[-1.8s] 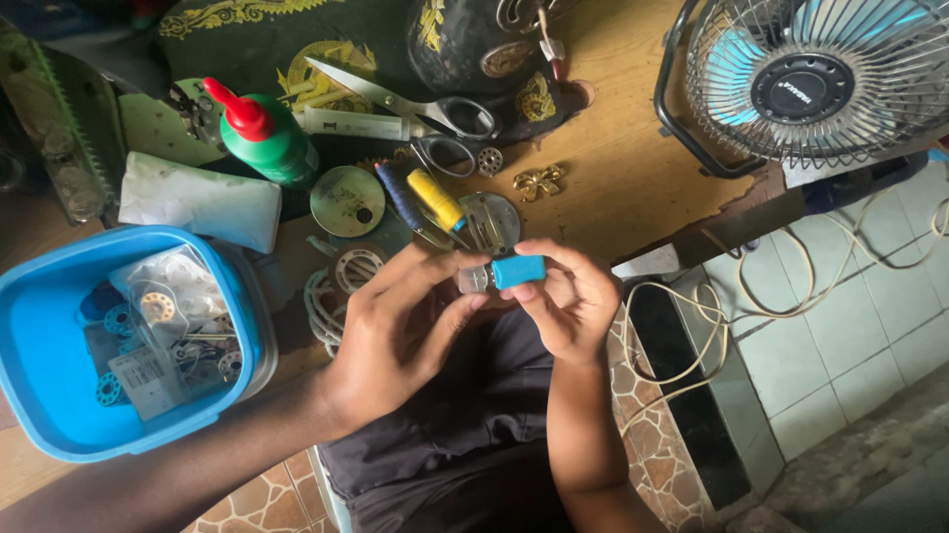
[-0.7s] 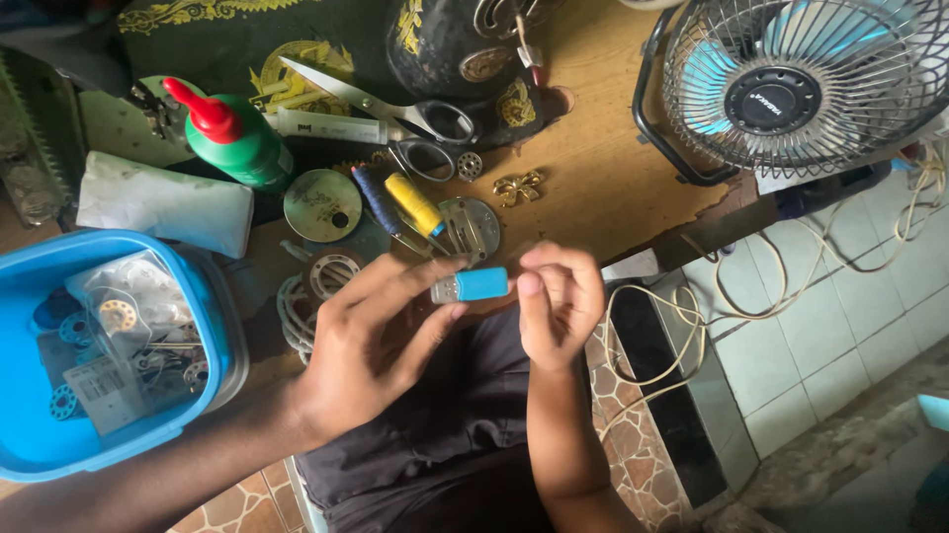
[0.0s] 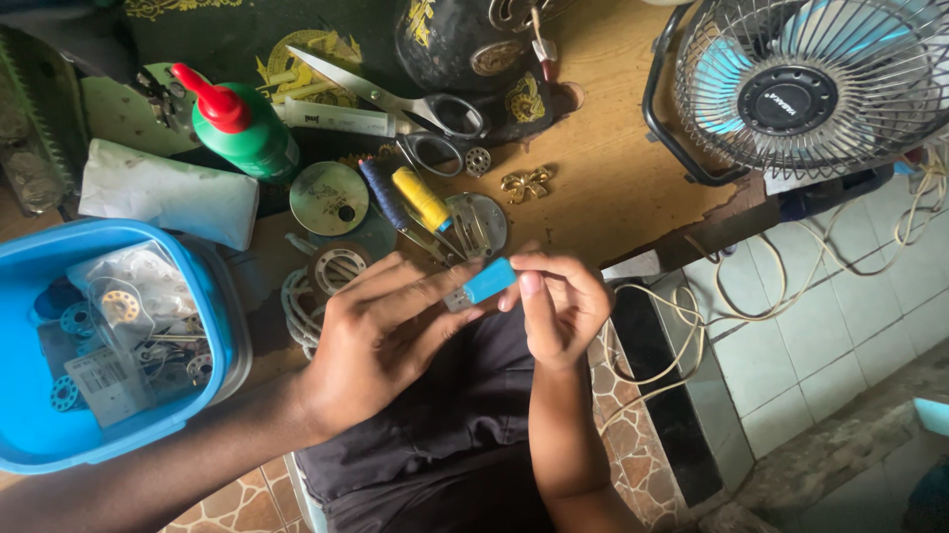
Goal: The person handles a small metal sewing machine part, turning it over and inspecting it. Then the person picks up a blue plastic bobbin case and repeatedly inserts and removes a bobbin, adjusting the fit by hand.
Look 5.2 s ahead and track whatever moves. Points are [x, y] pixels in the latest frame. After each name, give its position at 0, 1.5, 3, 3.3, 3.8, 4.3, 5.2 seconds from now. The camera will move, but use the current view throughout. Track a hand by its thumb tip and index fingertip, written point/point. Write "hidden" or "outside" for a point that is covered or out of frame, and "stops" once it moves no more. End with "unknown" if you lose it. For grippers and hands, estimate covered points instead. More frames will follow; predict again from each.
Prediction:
blue USB stick: [488, 280] [499, 292] [494, 284] [492, 288] [480, 292] [496, 296] [520, 275]
left hand: [466, 323]/[469, 257] [465, 316]/[466, 271] [465, 315]/[463, 270] [468, 319]/[467, 274] [455, 313]/[451, 269] [459, 313]/[460, 286] [449, 301]/[454, 276]
right hand: [527, 274]/[521, 261] [505, 306]/[514, 268] [504, 296]/[508, 260] [497, 302]/[506, 262] [483, 307]/[486, 274] [493, 297]/[494, 284] [526, 283]/[522, 264]

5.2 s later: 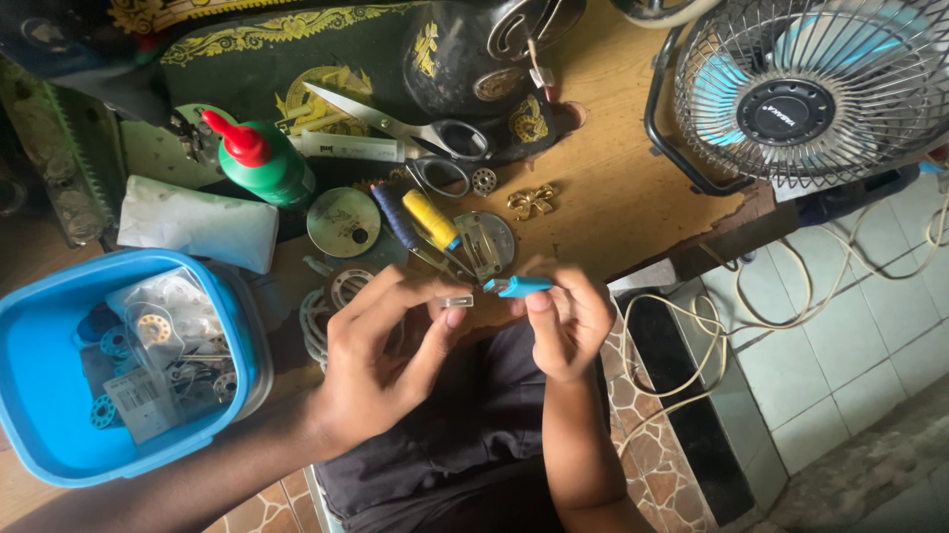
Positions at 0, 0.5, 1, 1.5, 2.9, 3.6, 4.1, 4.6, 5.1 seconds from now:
blue USB stick: [523, 287] [512, 298] [505, 298] [508, 299] [510, 309] stops
clear plastic USB cap: [455, 302] [464, 306] [463, 307] [467, 307] [477, 311] [474, 318] stops
left hand: [454, 313]/[457, 289] [460, 320]/[463, 293] [463, 325]/[461, 297] [466, 325]/[466, 300] [472, 337]/[471, 313] [477, 343]/[480, 298] [477, 343]/[472, 307] stops
right hand: [529, 295]/[525, 276] [522, 304]/[519, 285] [509, 307]/[508, 287] [517, 307]/[514, 289] [514, 312]/[508, 301] [524, 318]/[516, 310] [528, 311]/[520, 313] stops

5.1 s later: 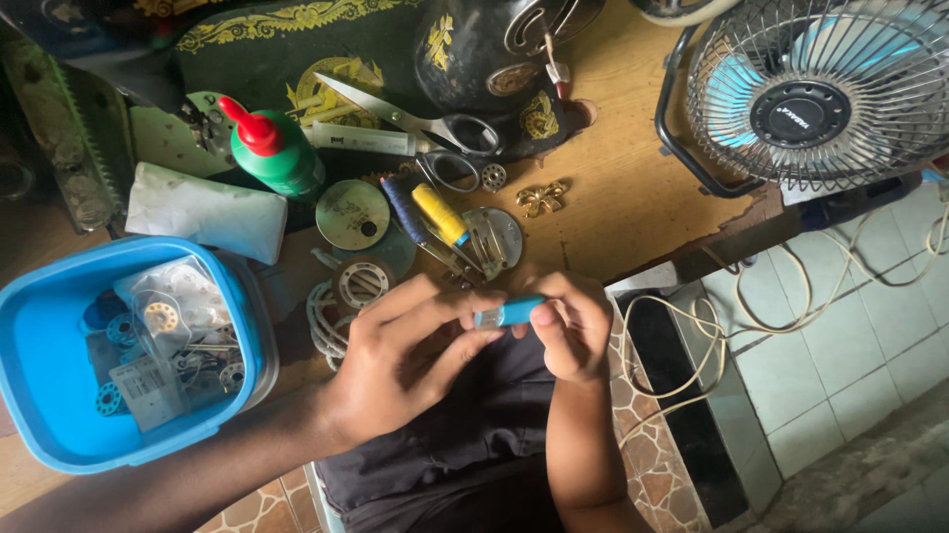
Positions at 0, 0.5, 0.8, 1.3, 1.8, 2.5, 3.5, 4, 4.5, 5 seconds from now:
blue USB stick: [519, 311] [523, 311] [522, 313] [520, 314] [509, 304] [528, 295] [511, 299] [506, 305] [489, 292] [486, 295]
clear plastic USB cap: [486, 318] [489, 319] [489, 320] [491, 326] [477, 316] [470, 312] [474, 310] [474, 316] [455, 312] [455, 317]
left hand: [487, 340]/[488, 305] [491, 345]/[494, 299] [491, 344]/[495, 300] [494, 350]/[502, 308] [485, 334]/[480, 299] [477, 325]/[468, 296] [482, 329]/[477, 296] [485, 335]/[473, 303] [473, 329]/[448, 297] [478, 331]/[445, 306]
right hand: [538, 308]/[527, 311] [536, 312]/[526, 306] [529, 317]/[520, 310] [527, 317]/[522, 294] [512, 309]/[520, 300] [514, 319]/[521, 278] [510, 311]/[514, 278] [506, 321]/[509, 287] [512, 311]/[530, 270] [517, 311]/[521, 274]

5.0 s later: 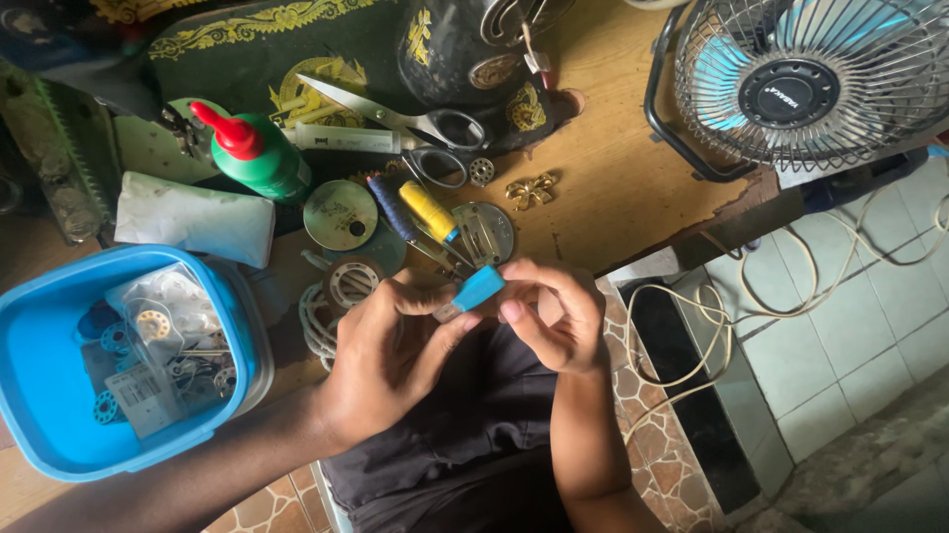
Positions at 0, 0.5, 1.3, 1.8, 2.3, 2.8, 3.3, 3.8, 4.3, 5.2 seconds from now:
blue USB stick: [477, 289] [499, 297] [502, 294] [496, 297] [497, 298] [501, 296] [523, 284] [513, 293] [498, 297] [516, 285]
clear plastic USB cap: [446, 311] [462, 310] stops
left hand: [470, 325]/[435, 300] [477, 328]/[457, 298] [475, 331]/[453, 301] [478, 330]/[451, 305] [478, 327]/[460, 289] [480, 329]/[459, 295] [480, 330]/[451, 308] stops
right hand: [510, 304]/[512, 267] [513, 305]/[516, 268] [514, 301]/[518, 266] [506, 303]/[509, 265] [508, 306]/[512, 268] [514, 304]/[517, 267] [532, 296]/[539, 257] [527, 303]/[529, 261] [508, 302]/[512, 264] [525, 294]/[527, 255]

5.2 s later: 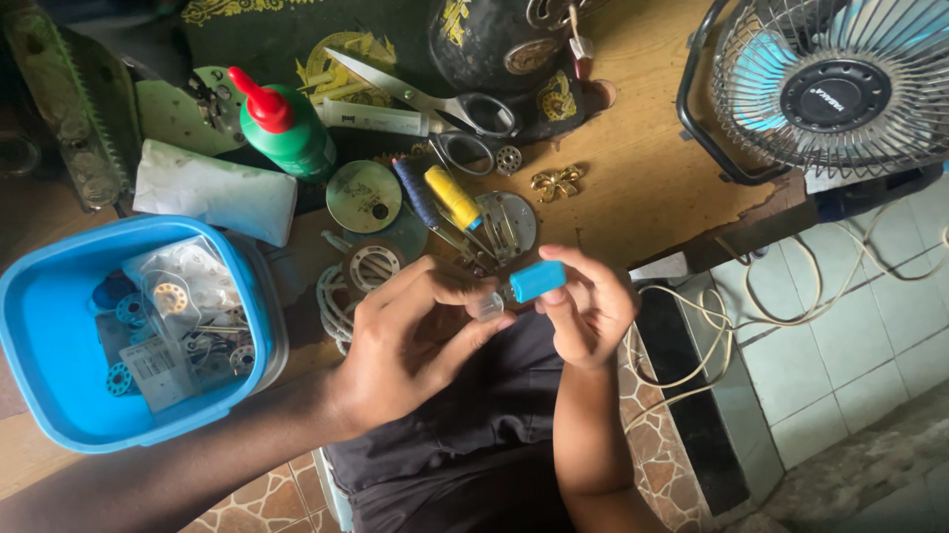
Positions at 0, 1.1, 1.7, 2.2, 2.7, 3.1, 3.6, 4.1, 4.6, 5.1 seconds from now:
blue USB stick: [537, 280] [522, 283] [514, 276] [517, 282] [529, 292] [538, 289] [531, 293] [522, 281] [522, 283] [523, 290]
left hand: [500, 327]/[481, 298] [498, 323]/[478, 292] [492, 311]/[474, 276] [488, 314]/[486, 270] [502, 326]/[493, 287] [504, 329]/[495, 285] [504, 325]/[502, 276] [500, 319]/[496, 274] [500, 317]/[497, 272] [505, 326]/[495, 281]
right hand: [546, 289]/[550, 249] [538, 290]/[537, 253] [527, 277]/[532, 243] [527, 281]/[533, 249] [542, 296]/[546, 259] [555, 295]/[556, 260] [541, 301]/[547, 264] [534, 284]/[535, 250] [531, 287]/[537, 251] [527, 298]/[535, 258]

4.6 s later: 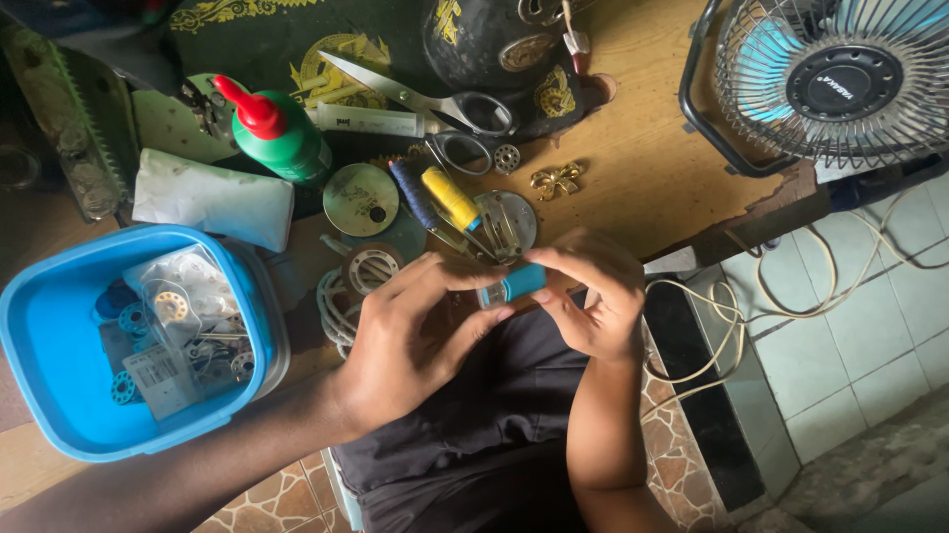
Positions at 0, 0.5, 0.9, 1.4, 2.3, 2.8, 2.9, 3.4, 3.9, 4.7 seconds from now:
blue USB stick: [522, 281] [523, 289] [536, 282] [531, 278] [528, 283] [528, 291] [528, 292] [542, 291] [533, 298] [525, 290]
left hand: [499, 317]/[495, 271] [504, 325]/[493, 280] [501, 325]/[495, 276] [497, 317]/[491, 277] [500, 316]/[498, 270] [495, 319]/[494, 276] [497, 313]/[498, 275] [504, 328]/[502, 289] [501, 331]/[504, 293] [503, 326]/[495, 284]
right hand: [531, 285]/[536, 248] [527, 296]/[534, 256] [547, 284]/[553, 243] [536, 279]/[546, 244] [529, 290]/[541, 251] [535, 289]/[549, 282] [535, 286]/[552, 283] [557, 276]/[565, 266] [546, 289]/[555, 280] [523, 307]/[534, 263]

